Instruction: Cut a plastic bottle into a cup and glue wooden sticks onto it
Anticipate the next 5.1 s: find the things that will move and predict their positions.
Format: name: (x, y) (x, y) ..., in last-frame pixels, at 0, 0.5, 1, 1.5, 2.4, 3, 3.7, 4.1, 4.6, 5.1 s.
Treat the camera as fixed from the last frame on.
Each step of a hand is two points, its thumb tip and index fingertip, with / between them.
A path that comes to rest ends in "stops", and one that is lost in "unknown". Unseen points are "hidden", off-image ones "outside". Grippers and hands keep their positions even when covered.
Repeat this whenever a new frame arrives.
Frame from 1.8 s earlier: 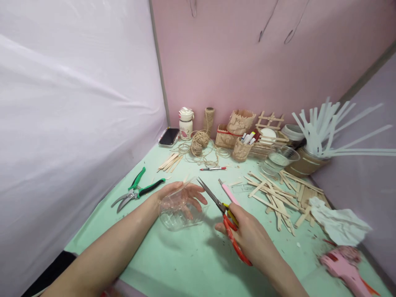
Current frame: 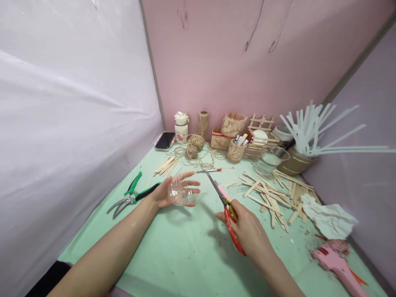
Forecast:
left hand: (173, 176)/(194, 173) (171, 171)/(193, 174) (171, 173)/(192, 175) (171, 177)/(194, 177) (171, 173)/(194, 181) (174, 175)/(195, 185) (172, 176)/(192, 173) (173, 178)/(193, 177) stops

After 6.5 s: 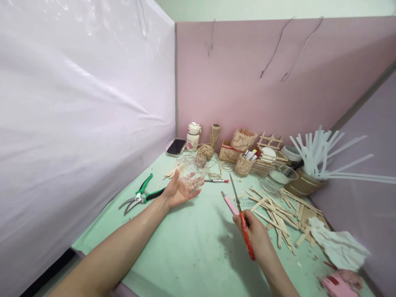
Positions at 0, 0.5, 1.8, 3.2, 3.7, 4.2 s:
clear cut plastic bottle: (192, 174) (197, 183) (203, 202) stops
left hand: (179, 168)/(194, 173) (183, 174)/(201, 179) (198, 189)/(209, 189) (189, 183)/(209, 190) (189, 184)/(207, 189) (191, 187)/(208, 190)
right hand: (233, 215)/(244, 226) (230, 218)/(242, 224) (229, 221)/(242, 230) (232, 218)/(249, 230) (231, 223)/(244, 231) (230, 223)/(244, 231)

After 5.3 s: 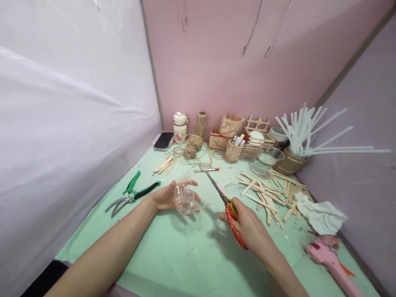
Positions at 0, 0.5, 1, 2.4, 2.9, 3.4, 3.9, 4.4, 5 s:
clear cut plastic bottle: (187, 197) (185, 200) (187, 186) (185, 187) (185, 187) stops
left hand: (174, 180)/(197, 184) (176, 174)/(198, 190) (171, 170)/(196, 174) (175, 176)/(195, 177) (177, 178)/(196, 179) (176, 178)/(197, 180) (179, 178)/(196, 180) (180, 181)/(198, 183) (175, 177)/(197, 184)
right hand: (221, 213)/(235, 217) (224, 212)/(235, 217) (227, 207)/(241, 215) (229, 208)/(240, 215) (222, 211)/(237, 216) stops

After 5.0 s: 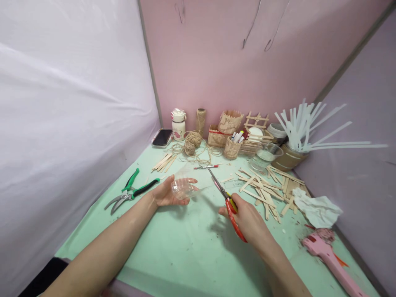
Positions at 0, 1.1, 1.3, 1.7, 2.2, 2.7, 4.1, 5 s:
clear cut plastic bottle: (183, 186) (181, 190) (181, 189) (182, 181) (186, 180) (187, 180) (180, 174) (186, 185)
left hand: (174, 173)/(196, 181) (171, 171)/(198, 184) (171, 170)/(198, 185) (166, 168)/(195, 172) (186, 181)/(192, 171) (185, 184)/(193, 172) (169, 164)/(190, 172) (181, 177)/(194, 179)

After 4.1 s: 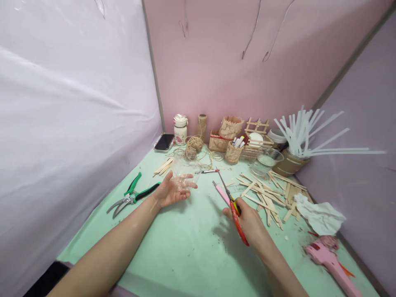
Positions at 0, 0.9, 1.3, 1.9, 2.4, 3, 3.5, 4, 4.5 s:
clear cut plastic bottle: (182, 178) (188, 189) (191, 193) stops
left hand: (172, 168)/(192, 177) (184, 181)/(196, 184) (187, 186)/(197, 186) (187, 188)/(197, 187) (187, 192)/(198, 188) (188, 190)/(199, 191) (180, 183)/(197, 193) (186, 186)/(197, 187) (186, 190)/(196, 186)

